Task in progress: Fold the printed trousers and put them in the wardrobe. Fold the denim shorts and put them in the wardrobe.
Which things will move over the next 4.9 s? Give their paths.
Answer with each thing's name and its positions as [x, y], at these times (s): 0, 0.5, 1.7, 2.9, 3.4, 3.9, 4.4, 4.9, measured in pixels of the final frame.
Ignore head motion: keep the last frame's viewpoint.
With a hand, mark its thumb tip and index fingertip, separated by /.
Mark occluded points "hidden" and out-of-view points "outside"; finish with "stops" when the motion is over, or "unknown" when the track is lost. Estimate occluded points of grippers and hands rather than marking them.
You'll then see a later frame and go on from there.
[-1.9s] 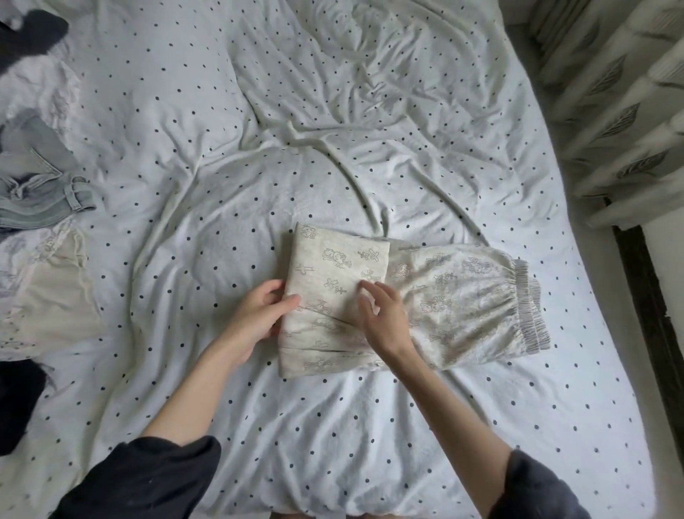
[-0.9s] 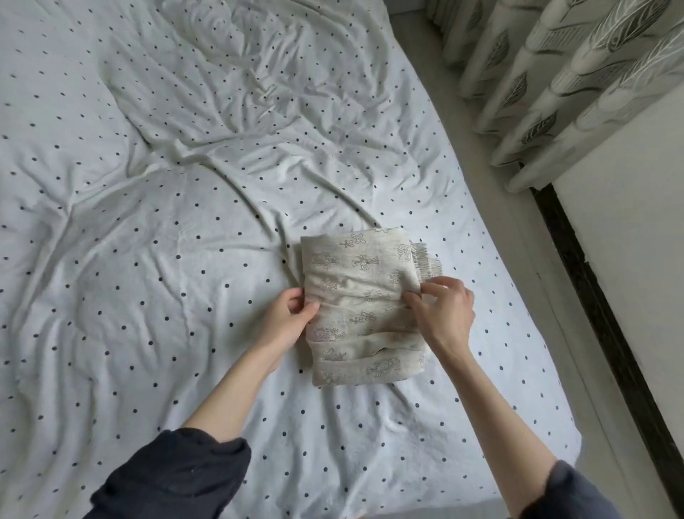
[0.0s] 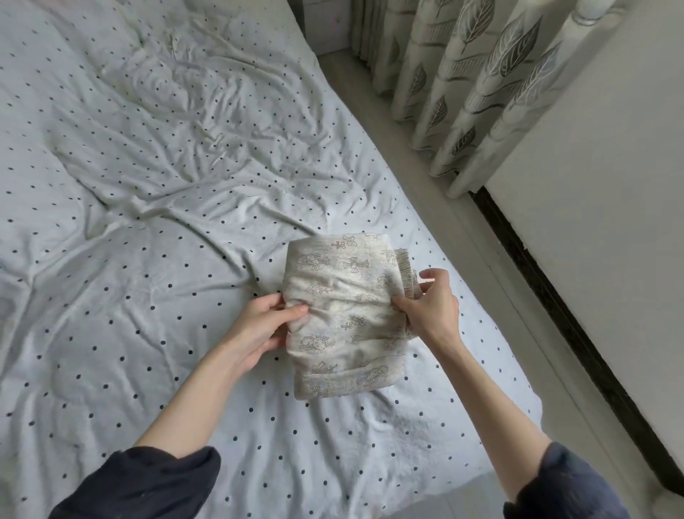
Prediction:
cream printed trousers: [346, 316] [499, 416] hidden hidden hidden hidden hidden hidden
left hand: [306, 310]/[307, 304] [434, 374]/[450, 360] unknown
right hand: [392, 289]/[419, 273] [647, 506]/outside unknown

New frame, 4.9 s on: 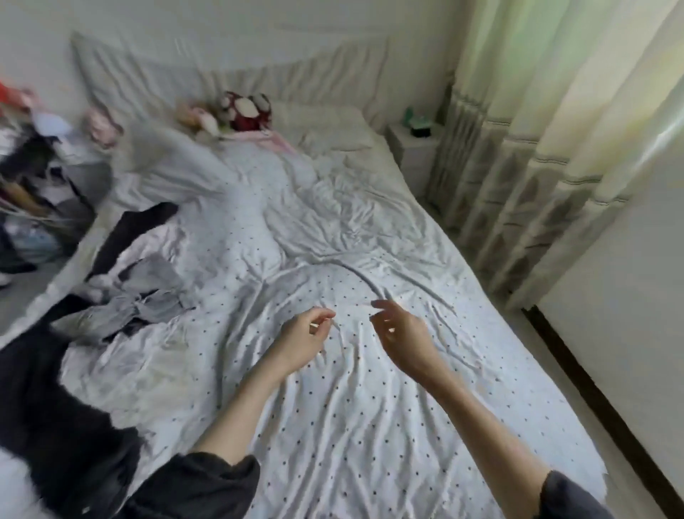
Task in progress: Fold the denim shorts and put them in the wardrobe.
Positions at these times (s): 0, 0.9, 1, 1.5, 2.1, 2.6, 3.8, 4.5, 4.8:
faded denim shorts: [130, 300] [130, 300] [130, 300] [123, 293] [232, 283] [341, 384] [322, 353] stops
left hand: [329, 319]/[336, 313] [98, 334]/[86, 320] [110, 333]/[95, 318] [70, 318]/[76, 301] [132, 288]/[143, 282] [251, 355]/[249, 352] [300, 310]/[295, 311] [319, 334]/[311, 322] [320, 352]/[312, 336]
right hand: [374, 318]/[371, 305] [172, 308]/[177, 301] [181, 308]/[187, 295] [190, 285]/[183, 284] [308, 227]/[294, 221] [446, 311]/[435, 314] [339, 304]/[337, 302] [330, 318]/[328, 304] [330, 333]/[326, 316]

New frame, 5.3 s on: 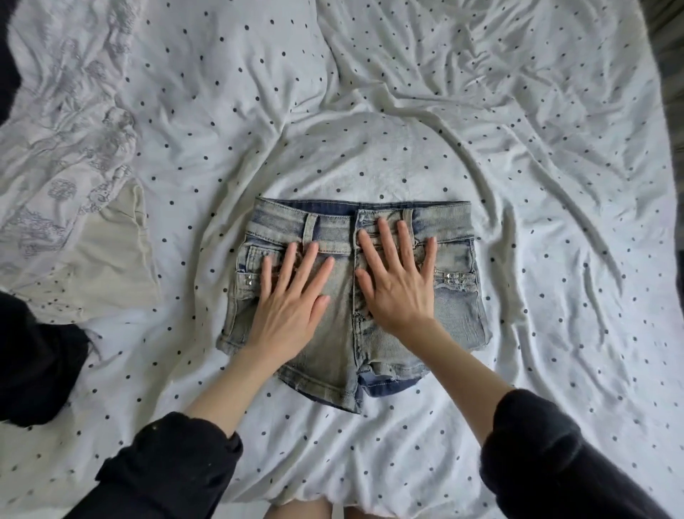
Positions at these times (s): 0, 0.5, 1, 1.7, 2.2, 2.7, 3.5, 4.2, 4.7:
faded denim shorts: [355, 297] [355, 298] [404, 306] [416, 306] [418, 306] [422, 304] [418, 242] [409, 239] [507, 268]
left hand: [327, 293]/[328, 255] [243, 273]/[236, 258] [392, 265]/[381, 240] [419, 299]/[426, 256] [385, 318]/[417, 285] [352, 354]/[385, 329] [353, 243]/[344, 272] [359, 233]/[359, 238] [440, 241]/[434, 248]
right hand: [358, 267]/[367, 226] [341, 296]/[358, 254] [458, 278]/[443, 267] [475, 296]/[468, 297] [470, 315]/[476, 316] [471, 336]/[479, 331] [499, 248]/[494, 246] [462, 222]/[463, 228] [585, 269]/[608, 282]

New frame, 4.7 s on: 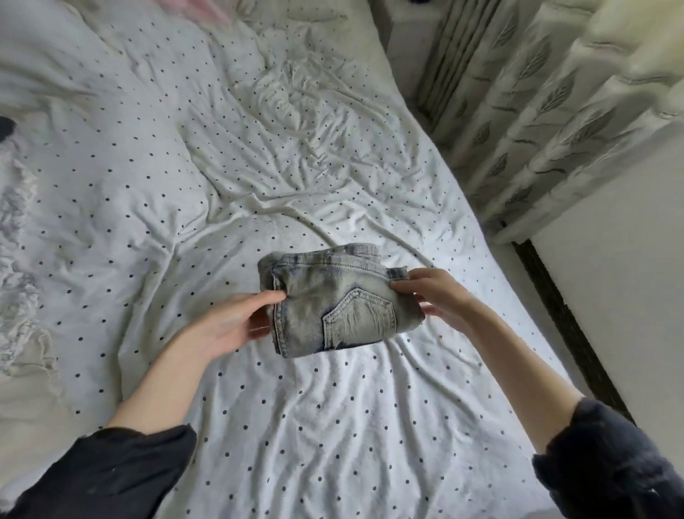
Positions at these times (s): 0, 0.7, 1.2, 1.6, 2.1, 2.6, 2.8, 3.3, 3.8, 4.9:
left hand: [287, 300]/[292, 304] outside unknown

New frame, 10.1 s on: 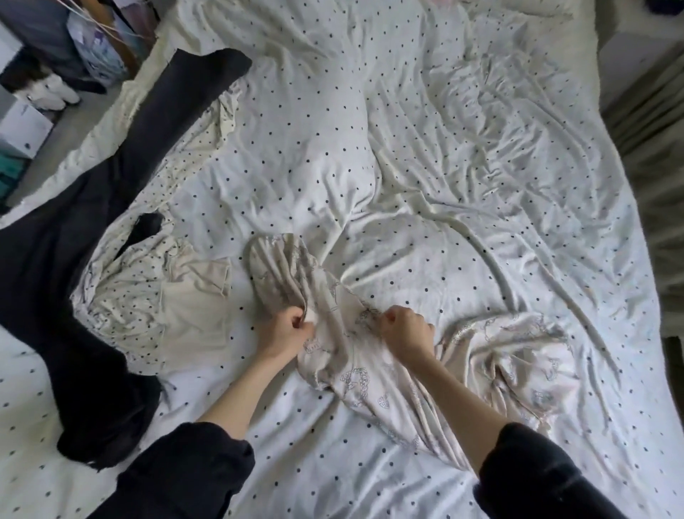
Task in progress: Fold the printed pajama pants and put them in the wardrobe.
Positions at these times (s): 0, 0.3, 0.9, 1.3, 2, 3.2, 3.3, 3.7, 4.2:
pale pink printed pajama pants: [401, 375] [407, 376] [399, 371] [422, 354] [680, 285] hidden hidden outside outside
left hand: [311, 324]/[307, 328] [301, 391]/[285, 396] [279, 297]/[276, 321] [272, 212]/[271, 208] outside unknown
right hand: [387, 317]/[382, 326] [414, 329]/[414, 336] [382, 285]/[388, 294] [481, 176]/[482, 175] unknown

